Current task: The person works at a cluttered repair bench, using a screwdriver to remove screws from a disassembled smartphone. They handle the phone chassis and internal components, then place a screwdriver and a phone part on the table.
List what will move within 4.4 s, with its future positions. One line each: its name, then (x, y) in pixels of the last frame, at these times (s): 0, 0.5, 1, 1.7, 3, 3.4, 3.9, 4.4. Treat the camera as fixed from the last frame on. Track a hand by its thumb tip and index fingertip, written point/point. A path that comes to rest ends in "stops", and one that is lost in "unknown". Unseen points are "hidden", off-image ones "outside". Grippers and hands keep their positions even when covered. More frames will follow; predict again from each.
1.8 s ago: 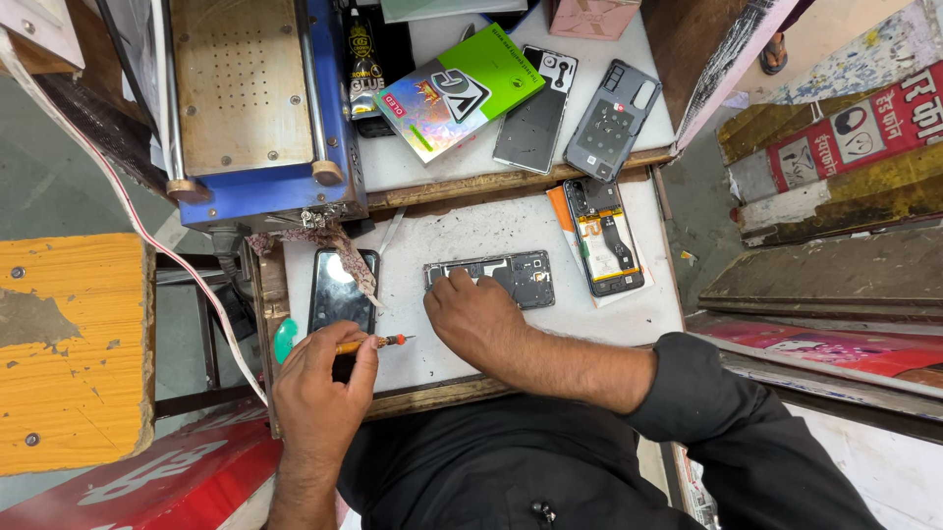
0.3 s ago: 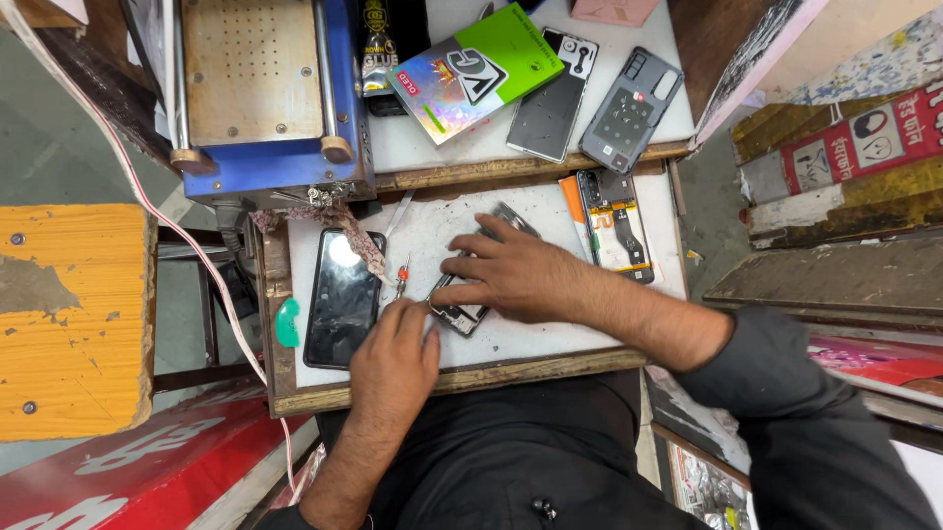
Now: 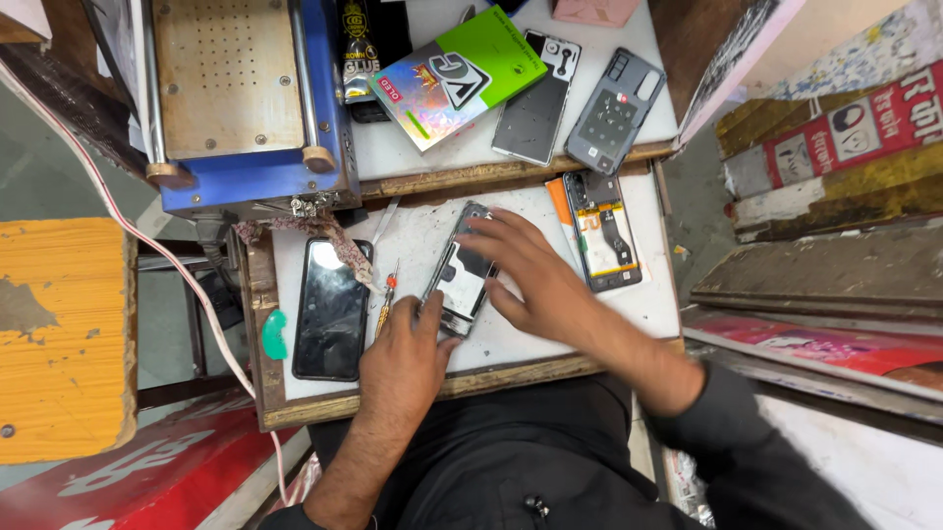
disassembled smartphone chassis: (463, 268) (483, 265) stops
small black phone speaker module: (449, 321) (492, 319) (491, 318) (489, 321) (493, 320) stops
left hand: (458, 345)/(435, 292) (477, 337)/(461, 307) (476, 338)/(461, 311) (476, 340)/(461, 314) (483, 342)/(478, 317) (515, 332)/(509, 316) (514, 315)/(508, 314) (476, 334)/(476, 305)
right hand: (495, 287)/(467, 241) (528, 330)/(524, 308) (515, 334)/(514, 307) (512, 334)/(517, 311) (514, 333)/(511, 306) (522, 333)/(521, 291) (524, 333)/(532, 319) (516, 331)/(527, 321)

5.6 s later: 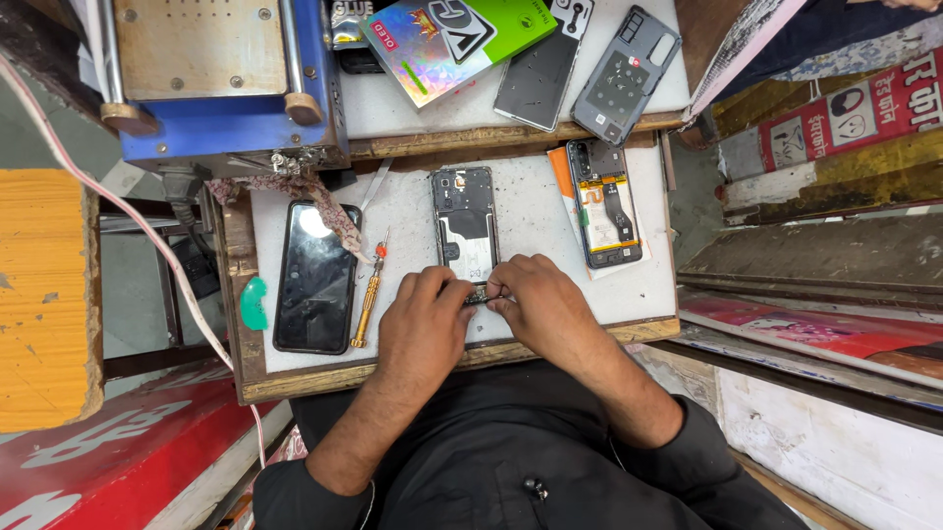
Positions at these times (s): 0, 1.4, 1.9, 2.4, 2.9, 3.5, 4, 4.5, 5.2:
disassembled smartphone chassis: (466, 236) (472, 234) (471, 233) (470, 233) (422, 238) (468, 239) (469, 241) (457, 235) (443, 233)
gold and orange screwdriver: (370, 293) (370, 293) (370, 293) (370, 293) (370, 293) (370, 293) (370, 293) (370, 293) (280, 243)
small black phone speaker module: (477, 296) (556, 70) stops
left hand: (469, 314)/(465, 289) (458, 309)/(454, 294) (460, 311)/(455, 296) (512, 310)/(481, 251) (409, 295)/(400, 248) (443, 314)/(440, 288) (448, 321)/(439, 297) (450, 314)/(436, 261) (280, 274)/(266, 245)
right hand: (494, 308)/(497, 294) (517, 273)/(510, 263) (504, 297)/(500, 285) (525, 275)/(518, 255) (542, 274)/(532, 263) (533, 280)/(524, 270) (499, 293)/(495, 270) (480, 298)/(467, 247) (483, 277)/(467, 250)

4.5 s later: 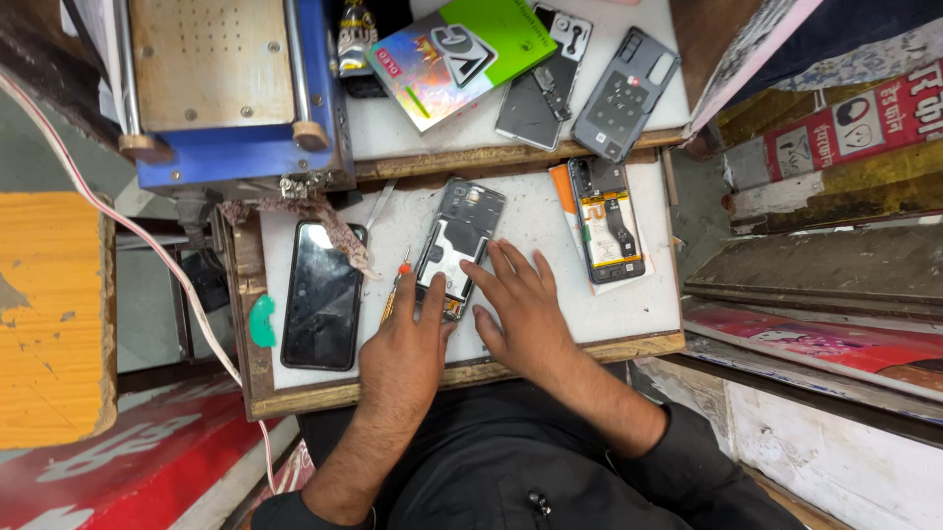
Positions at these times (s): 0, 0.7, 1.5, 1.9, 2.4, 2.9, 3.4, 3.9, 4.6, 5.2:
disassembled smartphone chassis: (458, 249) (445, 247) (446, 241) (449, 241) (450, 246) (449, 242) (451, 240) (448, 238) stops
gold and orange screwdriver: (393, 296) (287, 259) (275, 272) stops
left hand: (452, 327)/(437, 275) (285, 290)/(271, 261) (443, 316)/(429, 301) (447, 317)/(434, 304) (448, 319)/(435, 305) (448, 317)/(435, 302) (449, 324)/(464, 302) (449, 330)/(467, 303) (450, 332)/(471, 301) (467, 304)/(466, 257)
right hand: (482, 310)/(468, 261) (484, 289)/(468, 264) (474, 306)/(470, 295) (475, 305)/(473, 294) (481, 309)/(478, 300) (489, 316)/(477, 303) (498, 312)/(482, 301) (492, 308)/(475, 291) (491, 299)/(475, 286) (493, 294)/(476, 277)

